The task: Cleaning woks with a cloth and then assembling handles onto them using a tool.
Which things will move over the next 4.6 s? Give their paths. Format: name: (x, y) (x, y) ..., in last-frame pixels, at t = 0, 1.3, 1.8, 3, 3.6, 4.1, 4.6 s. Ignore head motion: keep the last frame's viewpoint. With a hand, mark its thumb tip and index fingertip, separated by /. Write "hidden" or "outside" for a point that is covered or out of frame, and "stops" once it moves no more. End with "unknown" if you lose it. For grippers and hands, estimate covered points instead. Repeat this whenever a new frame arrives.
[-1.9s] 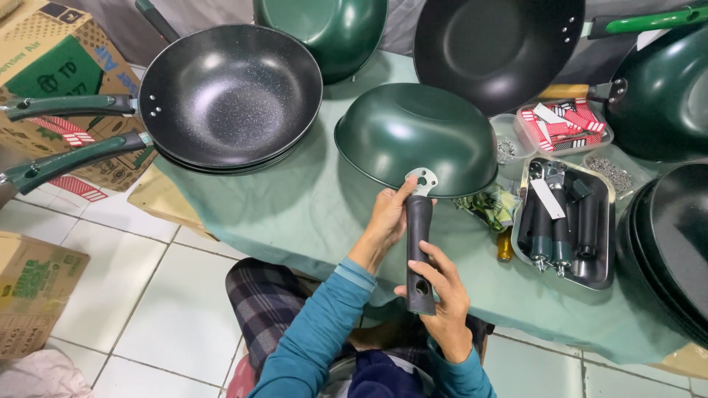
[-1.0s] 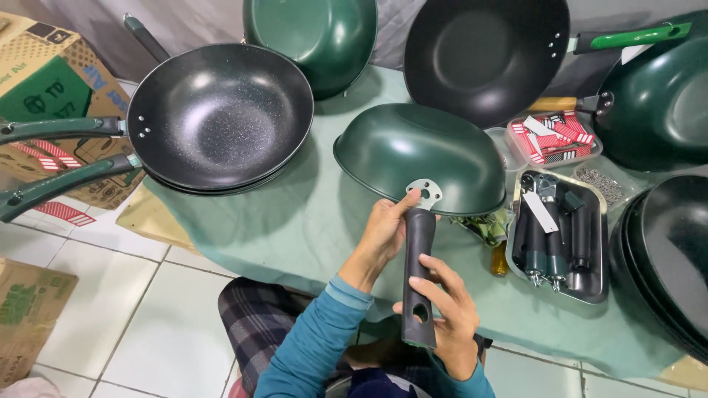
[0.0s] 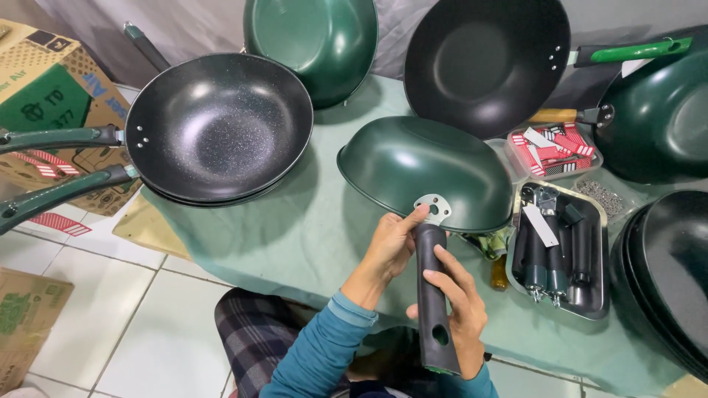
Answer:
dark green wok: (426, 172) (425, 171) (425, 172) (425, 172) (425, 170) (428, 164) (431, 153)
black handle with metal bracket: (434, 287) (427, 285) (428, 286) (425, 288) (418, 280) (415, 274) (421, 252)
left hand: (429, 205)/(434, 231) (430, 208)/(427, 229) (430, 210)/(428, 233) (427, 208)/(419, 231) (427, 204)/(407, 221) (425, 198)/(408, 213) (434, 179)/(414, 194)
right hand: (411, 307)/(429, 272) (404, 305)/(422, 273) (406, 309)/(424, 274) (406, 305)/(422, 274) (530, 172)/(527, 161) (497, 167)/(493, 161) (496, 163)/(494, 167)

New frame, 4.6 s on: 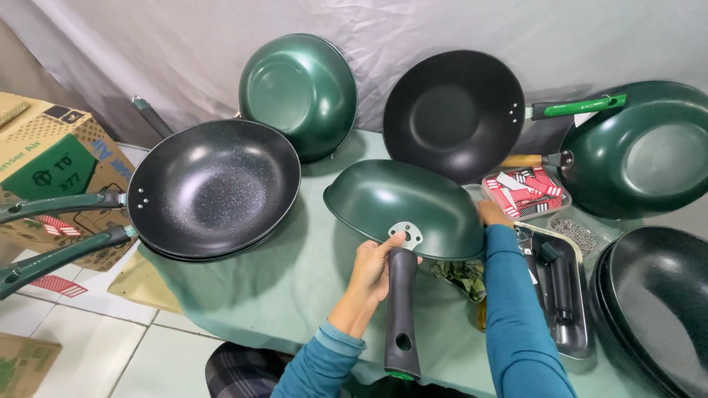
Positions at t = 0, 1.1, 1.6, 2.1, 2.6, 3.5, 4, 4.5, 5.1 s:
black handle with metal bracket: (402, 303) (402, 310) (402, 308) (410, 310) (416, 308) stops
small silver screw: hidden (496, 202) (502, 205) (495, 273) hidden hidden hidden (420, 233) (418, 230)
left hand: (410, 233)/(392, 247) (411, 239)/(394, 254) (411, 240)/(398, 251) (416, 239)/(399, 253) (415, 239)/(410, 257) (420, 237)/(410, 246) stops
right hand: (476, 207)/(476, 211) (500, 204)/(496, 195) (505, 208)/(502, 199) (493, 280)/(495, 270) (437, 303)/(437, 287) (431, 236)/(424, 234) (431, 237)/(424, 233) (456, 282)/(449, 274) (432, 237)/(424, 226)

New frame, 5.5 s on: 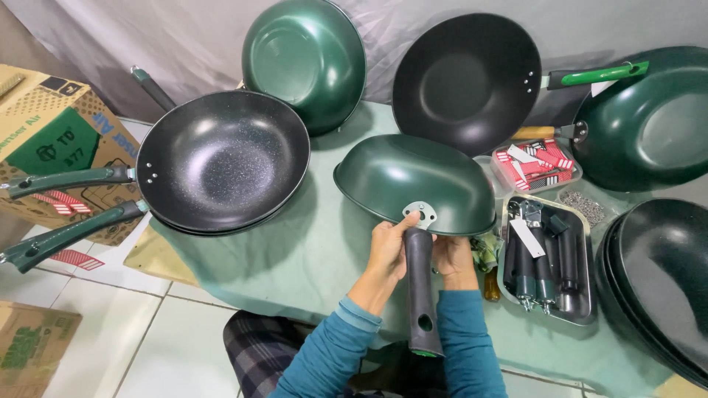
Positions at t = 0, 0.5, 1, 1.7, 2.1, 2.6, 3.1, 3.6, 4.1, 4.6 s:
small silver nut: hidden hidden hidden hidden hidden hidden hidden (498, 153) (417, 207) (418, 209)
right hand: (443, 215)/(436, 203) (438, 278)/(437, 267) (446, 272)/(446, 264) (504, 213)/(509, 204) (496, 180)/(494, 178) (486, 175)/(491, 177) (494, 176)/(491, 173) (506, 161)/(504, 151) (425, 207)/(418, 203) (423, 211)/(423, 206)

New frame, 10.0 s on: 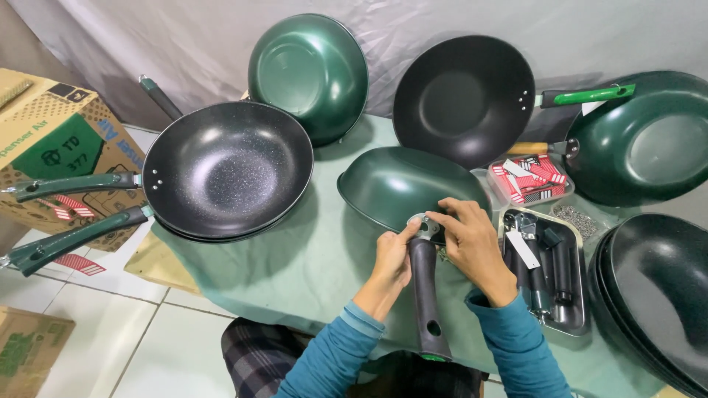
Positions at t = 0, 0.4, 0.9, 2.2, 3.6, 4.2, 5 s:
black handle with metal bracket: (425, 290) (425, 290) (425, 290) (426, 292) (403, 304) (403, 288) (401, 285)
small silver nut: (426, 217) (427, 218) (426, 217) (423, 219) (413, 226) stops
left hand: (424, 217)/(413, 234) (425, 216)/(412, 233) (426, 217)/(413, 235) (421, 221)/(410, 237) (407, 230)/(396, 245) (408, 227)/(414, 242) (407, 225)/(412, 239)
right hand: (452, 223)/(429, 217) (455, 222)/(433, 220) (452, 223)/(430, 219) (430, 220)/(426, 219) (501, 187)/(497, 184) (496, 188)/(492, 188) (492, 187)/(489, 190)

